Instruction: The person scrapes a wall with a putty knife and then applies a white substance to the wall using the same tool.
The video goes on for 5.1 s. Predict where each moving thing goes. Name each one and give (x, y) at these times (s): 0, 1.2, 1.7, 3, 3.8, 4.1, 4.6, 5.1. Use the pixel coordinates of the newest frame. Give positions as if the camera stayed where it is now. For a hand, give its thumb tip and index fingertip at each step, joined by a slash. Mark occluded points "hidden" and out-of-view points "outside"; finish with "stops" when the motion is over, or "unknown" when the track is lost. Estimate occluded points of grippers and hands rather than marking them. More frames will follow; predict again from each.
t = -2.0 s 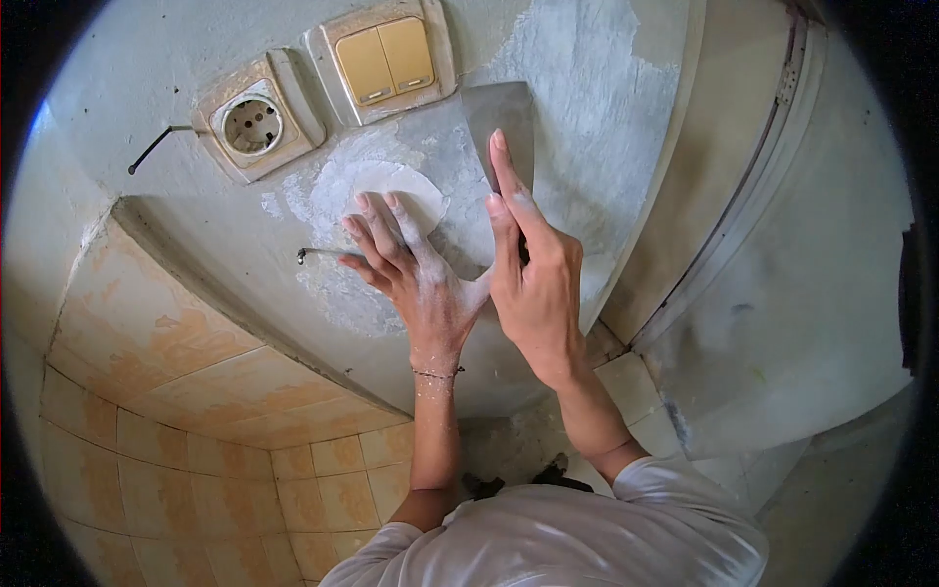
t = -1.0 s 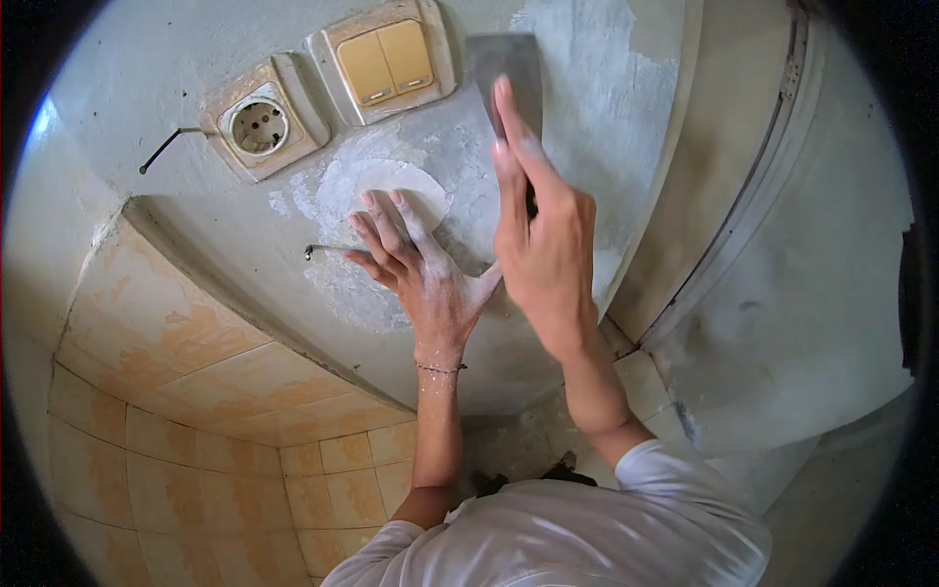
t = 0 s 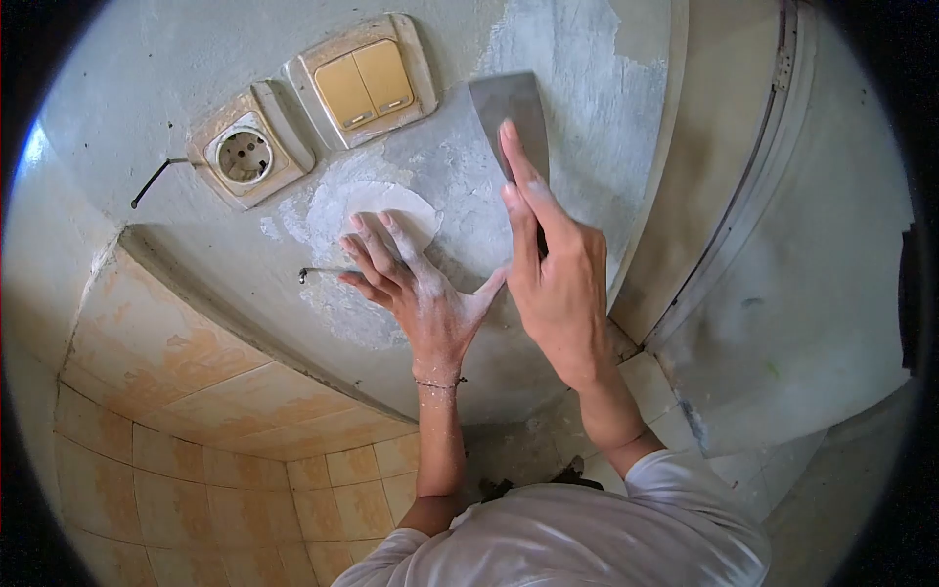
putty knife with gray and yellow handle: (519, 153) (512, 142) (516, 157) (598, 128) (624, 189) (642, 170) (647, 140) (649, 146)
right hand: (516, 193)/(511, 136) (512, 191)/(506, 143) (510, 183)/(506, 127) (593, 157)/(594, 107) (634, 213)/(615, 235) (660, 200)/(637, 218) (666, 169)/(650, 217) (666, 167)/(651, 221)

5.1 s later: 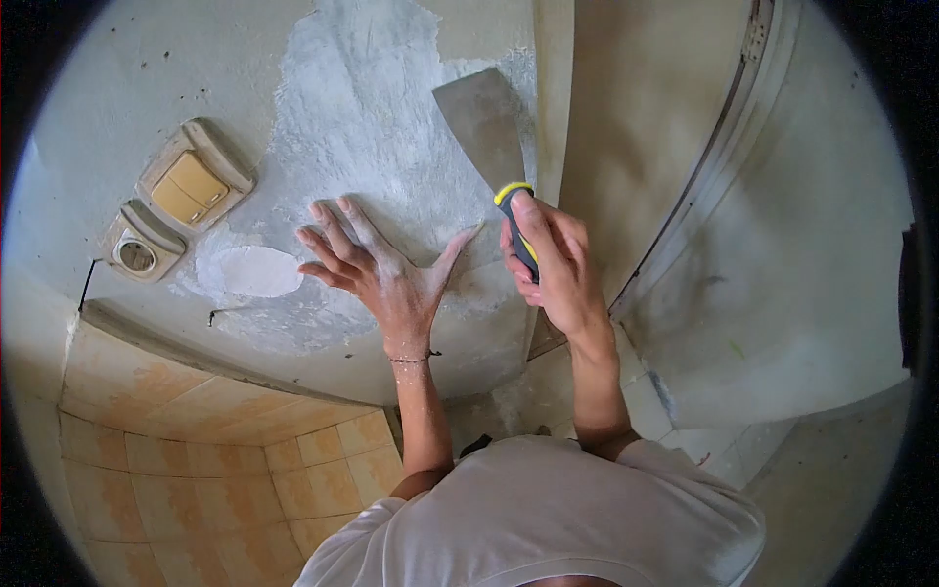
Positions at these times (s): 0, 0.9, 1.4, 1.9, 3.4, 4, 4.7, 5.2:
putty knife with gray and yellow handle: (500, 161) (507, 165) (503, 153) (470, 161) (454, 162) (457, 158) (468, 155) (472, 162)
right hand: (516, 188)/(506, 247) (522, 194)/(513, 253) (525, 177)/(510, 239) (492, 193)/(477, 256) (478, 192)/(463, 251) (479, 183)/(459, 246) (488, 183)/(470, 242) (494, 181)/(473, 243)

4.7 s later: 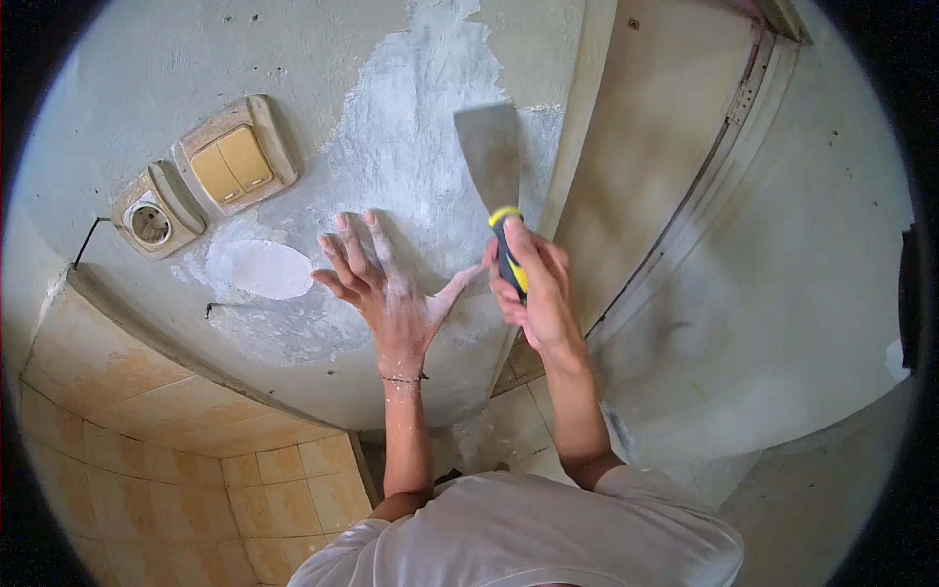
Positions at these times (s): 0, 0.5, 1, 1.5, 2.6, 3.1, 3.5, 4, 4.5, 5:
putty knife with gray and yellow handle: (499, 191) (503, 198) (506, 195) (500, 180) (488, 151) (510, 167) (521, 143) (522, 155) (528, 170) (537, 204)
right hand: (515, 217)/(487, 268) (522, 217)/(492, 269) (524, 213)/(494, 267) (518, 205)/(487, 258) (509, 174)/(466, 233) (526, 187)/(498, 240) (539, 171)/(516, 227) (539, 174)/(514, 234) (547, 194)/(518, 249) (552, 225)/(520, 278)

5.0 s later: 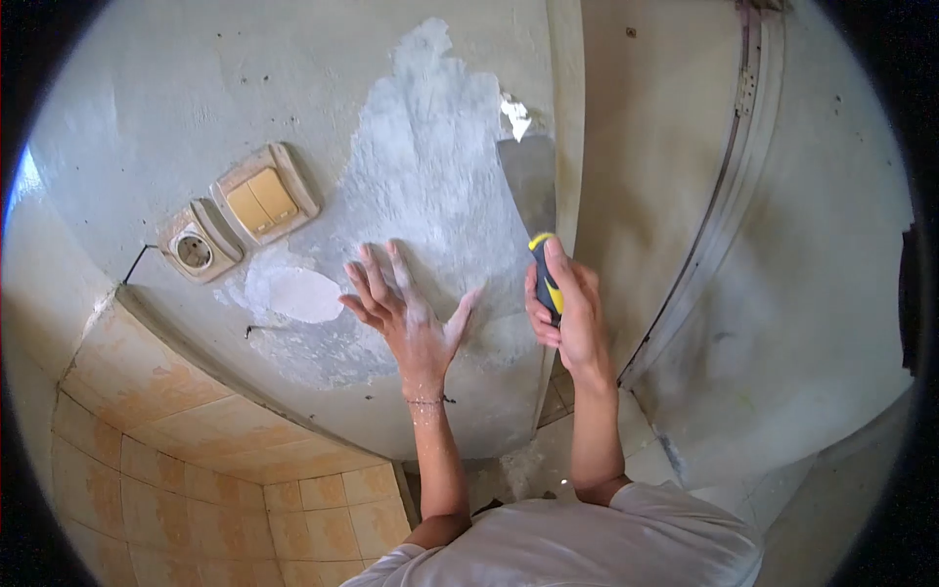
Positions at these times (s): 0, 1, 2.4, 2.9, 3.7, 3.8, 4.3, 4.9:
putty knife with gray and yellow handle: (537, 217) (523, 176) (534, 243) (529, 229) (523, 199) (522, 207) (519, 209) (514, 203)
right hand: (553, 235)/(530, 290) (537, 187)/(524, 248) (542, 272)/(542, 235) (539, 251)/(537, 208) (533, 231)/(534, 184) (533, 235)/(532, 189) (530, 240)/(528, 197) (524, 234)/(521, 192)

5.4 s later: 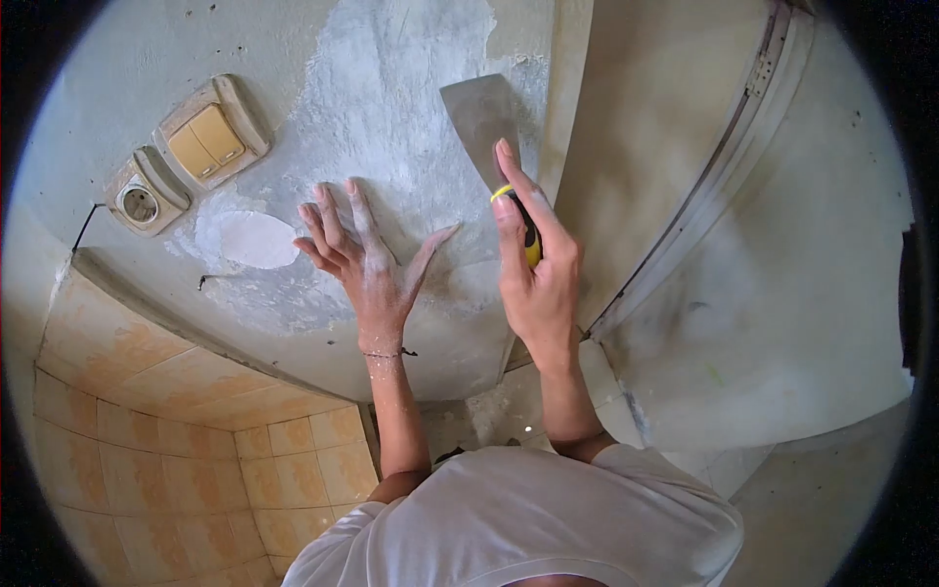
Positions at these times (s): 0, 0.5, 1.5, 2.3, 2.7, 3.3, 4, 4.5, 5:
putty knife with gray and yellow handle: (494, 167) (489, 145) (483, 167) (483, 146) (498, 157) (501, 155) (492, 135) (486, 149) (490, 134)
right hand: (505, 197)/(507, 142) (500, 182)/(498, 135) (493, 195)/(492, 151) (496, 182)/(495, 135) (505, 186)/(507, 136) (513, 183)/(510, 140) (506, 167)/(502, 119) (495, 181)/(494, 135) (506, 171)/(504, 124)

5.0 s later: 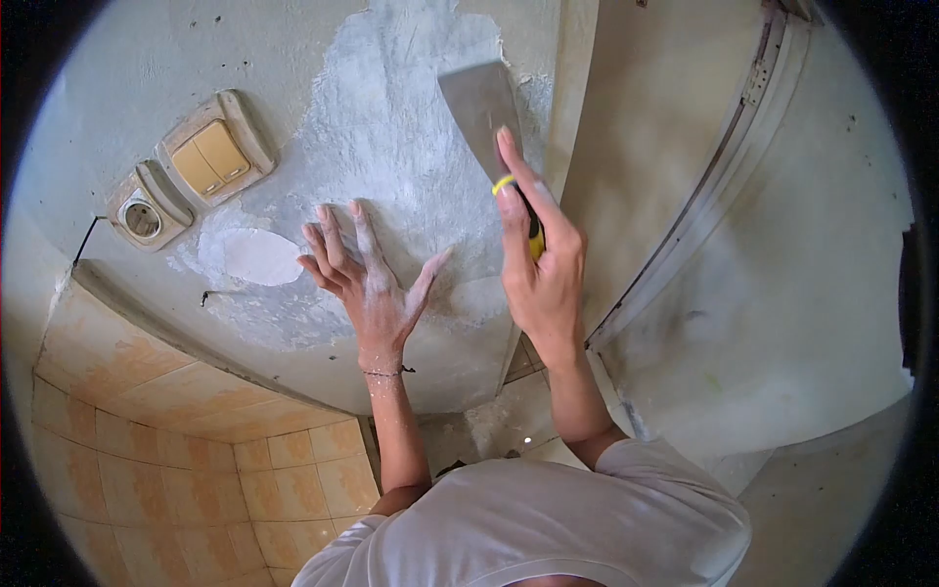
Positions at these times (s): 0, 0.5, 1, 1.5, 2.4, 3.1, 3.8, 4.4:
putty knife with gray and yellow handle: (494, 156) (503, 158) (512, 179) (510, 158) (508, 156) (516, 159) (506, 119) (508, 125)
right hand: (511, 192)/(509, 145) (518, 194)/(515, 140) (521, 207)/(522, 155) (529, 196)/(523, 146) (525, 192)/(518, 149) (532, 182)/(523, 126) (526, 155)/(520, 104) (524, 158)/(518, 112)

